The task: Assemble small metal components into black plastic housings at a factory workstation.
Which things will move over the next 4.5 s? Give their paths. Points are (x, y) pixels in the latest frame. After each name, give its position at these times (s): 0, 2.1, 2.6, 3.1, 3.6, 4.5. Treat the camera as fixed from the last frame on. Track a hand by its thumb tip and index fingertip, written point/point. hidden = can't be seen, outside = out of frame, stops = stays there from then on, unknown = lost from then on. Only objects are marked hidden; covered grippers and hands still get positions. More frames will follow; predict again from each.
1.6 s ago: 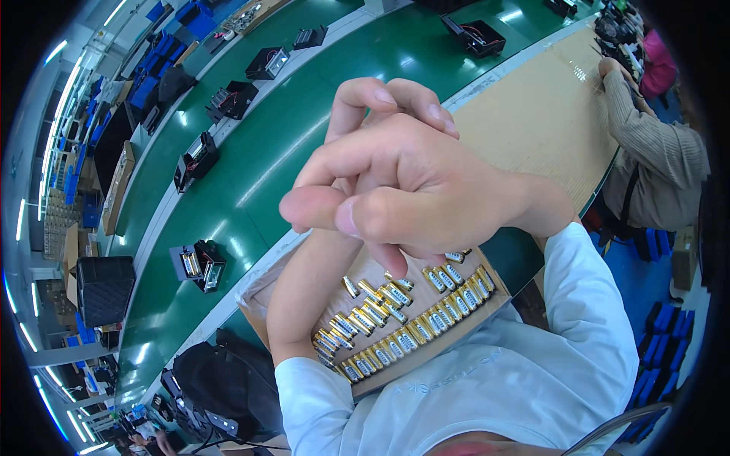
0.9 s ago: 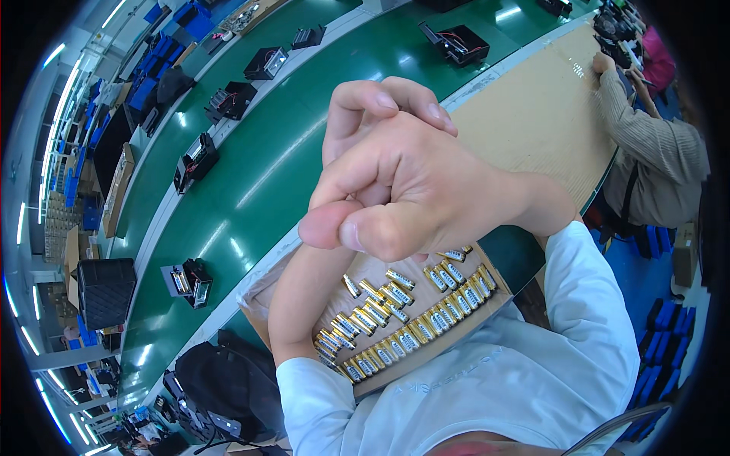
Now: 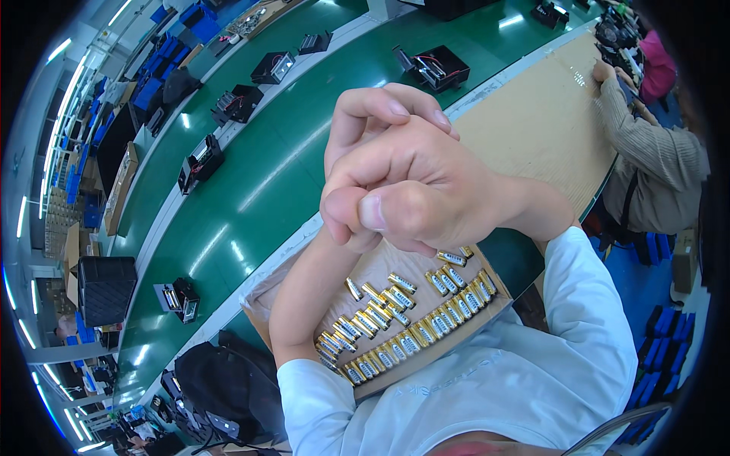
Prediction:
black plastic housing with battery lid: (435, 68) (363, 122) (336, 134) (335, 134) (320, 111) (329, 119)
bunch of gold AA batteries: hidden (393, 267) (335, 128) (330, 80) (324, 61) (338, 96)
left hand: (401, 161)/(401, 112) (325, 123)/(320, 96) (329, 114)/(317, 98) (313, 102)/(308, 93) (310, 98)/(307, 93) (316, 100)/(296, 97)
right hand: (372, 207)/(352, 238) (400, 285)/(394, 270) (348, 155)/(329, 140) (331, 88)/(323, 73) (325, 74)/(318, 53) (320, 89)/(327, 91)

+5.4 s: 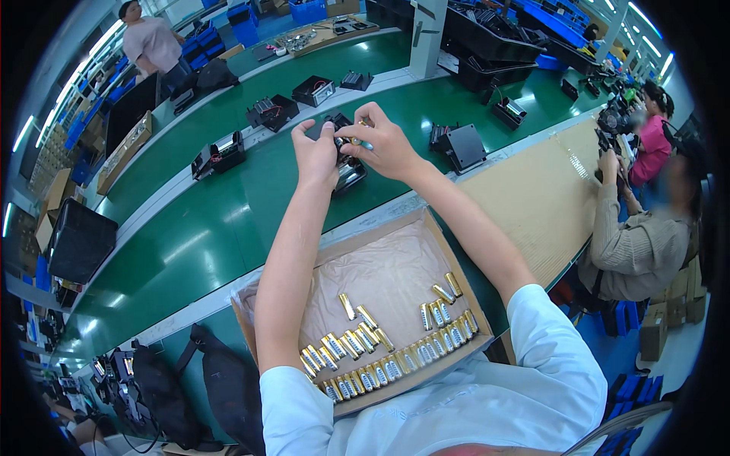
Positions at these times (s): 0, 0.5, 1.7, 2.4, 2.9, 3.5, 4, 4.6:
black plastic housing with battery lid: (344, 154) (364, 153) (328, 158) (157, 274) stops
black plastic housing with battery lid: (460, 147) (460, 147) (460, 147) (346, 177) (353, 183) (333, 178) (315, 177) (284, 182)
bunch of gold AA batteries: (355, 142) (357, 136) (324, 137) (209, 217) stops
bunch of gold AA batteries: (435, 313) (435, 313) (435, 313) (435, 313) (435, 313) (427, 305) (343, 140) (301, 141)
left hand: (325, 124)/(313, 124) (362, 142)/(333, 122) (322, 143)/(305, 118) (327, 134)/(317, 120) (354, 137)/(345, 125) (351, 132)/(343, 126) (336, 119)/(337, 120) (308, 130)/(293, 125)
right hand: (344, 149)/(343, 137) (359, 114)/(349, 107) (352, 142)/(352, 120) (334, 146)/(328, 111) (437, 296)/(457, 289) (424, 312)/(447, 309) (349, 142)/(364, 156) (321, 143)/(326, 132)

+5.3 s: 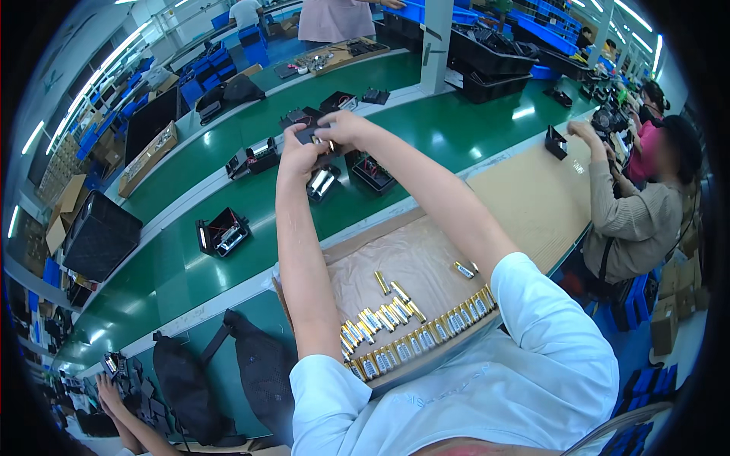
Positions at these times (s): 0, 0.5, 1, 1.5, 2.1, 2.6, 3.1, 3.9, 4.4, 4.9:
black plastic housing with battery lid: (319, 165) (312, 181) (291, 187) stops
black plastic housing with battery lid: (372, 171) (359, 178) (341, 178) (365, 166) (392, 162) (371, 165) (366, 161) (370, 167) (347, 178) (216, 254)
bunch of gold AA batteries: (323, 141) (313, 152) (301, 166) (285, 185) (285, 185) (285, 185) (285, 185) hidden hidden hidden
pair of gold AA batteries: (468, 269) (468, 269) (468, 269) (466, 271) (391, 132) (372, 145) (361, 142) (380, 156) (370, 155) hidden
gold AA battery: (382, 282) (382, 282) (382, 282) (382, 282) (382, 282) (382, 282) (382, 282) (383, 128) (368, 154) hidden
left hand: (327, 146)/(306, 127) (292, 159)/(282, 140) (336, 153)/(340, 142) (353, 144)/(346, 137) (374, 130)/(378, 131) (356, 137)/(340, 138) (370, 141)/(351, 130) (372, 146)/(361, 135) (357, 148)/(350, 141) (385, 116)/(405, 124)
right hand: (318, 132)/(323, 139) (328, 142)/(338, 137) (438, 220)/(449, 214) (463, 272)/(477, 273) (391, 139)/(400, 146) (373, 151)/(367, 141) (374, 234)/(380, 228) (382, 139)/(381, 132) (376, 161)/(379, 153) (395, 142)/(378, 136)

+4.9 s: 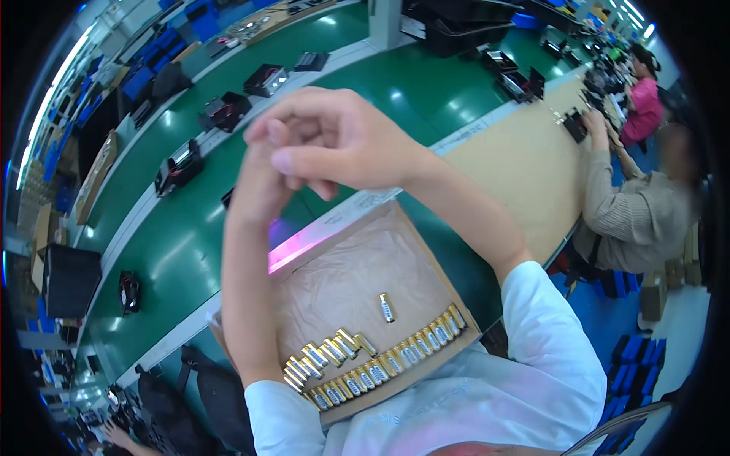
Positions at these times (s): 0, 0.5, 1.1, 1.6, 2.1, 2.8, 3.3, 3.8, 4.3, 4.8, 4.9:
bunch of gold AA batteries: (351, 344) (351, 344) (351, 344) (351, 344) (351, 344) (351, 344) (351, 344) (351, 330) (321, 299) (245, 132) (254, 126)
left hand: (271, 119)/(320, 111) (335, 171)/(367, 111) (377, 197)/(391, 121) (328, 239)/(407, 117) (361, 168)/(421, 157) (188, 168)/(254, 124) (151, 201)/(166, 176) (139, 179)/(140, 153) (275, 123)/(281, 110) (341, 99)/(340, 83) (324, 97)/(323, 81)
right hand: (286, 163)/(265, 153) (321, 222)/(271, 209) (343, 256)/(285, 249) (362, 250)/(294, 260) (377, 231)/(302, 242) (288, 285)/(250, 232) (368, 341)/(351, 326) (350, 336)/(336, 315) (334, 300)/(320, 295) (250, 131)/(214, 133) (249, 128)/(220, 129)

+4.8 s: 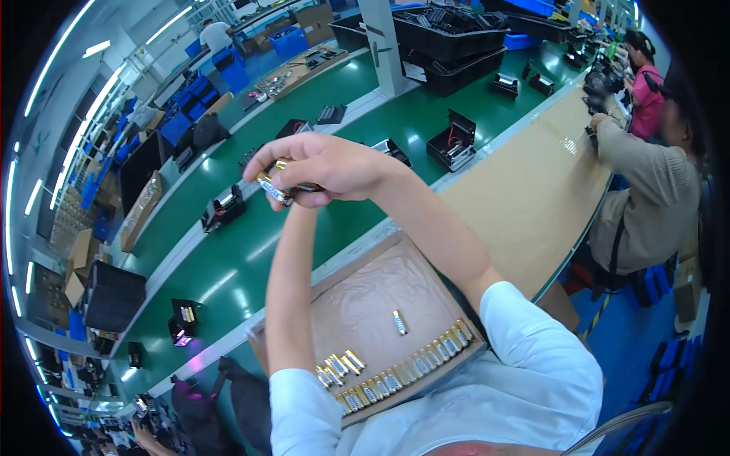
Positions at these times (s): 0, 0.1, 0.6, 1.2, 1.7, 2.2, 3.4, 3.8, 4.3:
black plastic housing with battery lid: (390, 153) (390, 153) (344, 175) (321, 191) (313, 200) (304, 209) (248, 273) (246, 271) (168, 340)
black plastic housing with battery lid: (453, 141) (453, 141) (453, 141) (453, 141) (453, 141) (453, 141) (453, 141) (453, 141) (322, 226)
bunch of gold AA batteries: (277, 185) (283, 180) (321, 133) (312, 170) (304, 175) (302, 181) (255, 236) (253, 240) hidden
left hand: (358, 148)/(356, 134) (345, 147)/(342, 133) (327, 171)/(325, 162) (301, 172)/(305, 168) (293, 174)/(296, 173) (288, 174)/(296, 171) (254, 239)/(233, 225) (253, 242)/(234, 223) (252, 222)/(250, 216)
right hand: (280, 184)/(256, 185) (280, 182)/(260, 182) (317, 144)/(318, 133) (309, 169)/(315, 165) (296, 169)/(298, 167) (297, 186)/(292, 182) (246, 225)/(253, 223) (257, 229)/(256, 222) (308, 183)/(309, 173)

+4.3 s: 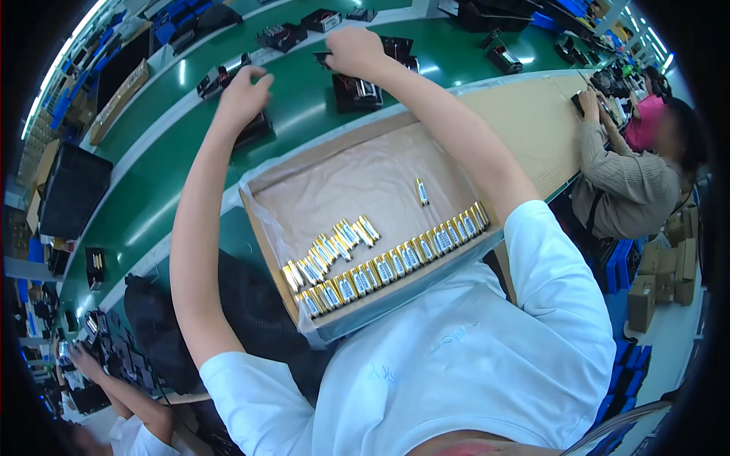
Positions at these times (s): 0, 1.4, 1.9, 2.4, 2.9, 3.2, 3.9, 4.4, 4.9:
black plastic housing with battery lid: (356, 85) (238, 115) (223, 125) (218, 127) (204, 129) (193, 138) (166, 164) stops
black plastic housing with battery lid: (397, 54) (397, 54) (397, 54) (397, 54) (397, 54) (397, 54) (242, 137) (238, 144) (232, 123)
bunch of gold AA batteries: (360, 231) (246, 96) (225, 94) (223, 118) (209, 114) (201, 124) (167, 164) stops
gold AA battery: hidden (261, 209) (261, 209) (261, 209) (203, 92) (191, 121) (166, 163) stops
left hand: (269, 78)/(264, 78) (251, 104)/(253, 96) (237, 99)/(239, 99) (231, 101)/(221, 102) (229, 106)/(219, 101) (216, 111)/(206, 104) (231, 93)/(239, 90) (246, 126)/(252, 103) (231, 106)/(234, 102)
right hand: (338, 56)/(339, 49) (270, 112)/(261, 101) (252, 93)/(245, 90) (281, 172)/(271, 159) (231, 100)/(228, 95) (228, 102)/(225, 94) (263, 101)/(260, 98) (266, 114)/(257, 109) (339, 246)/(343, 228)

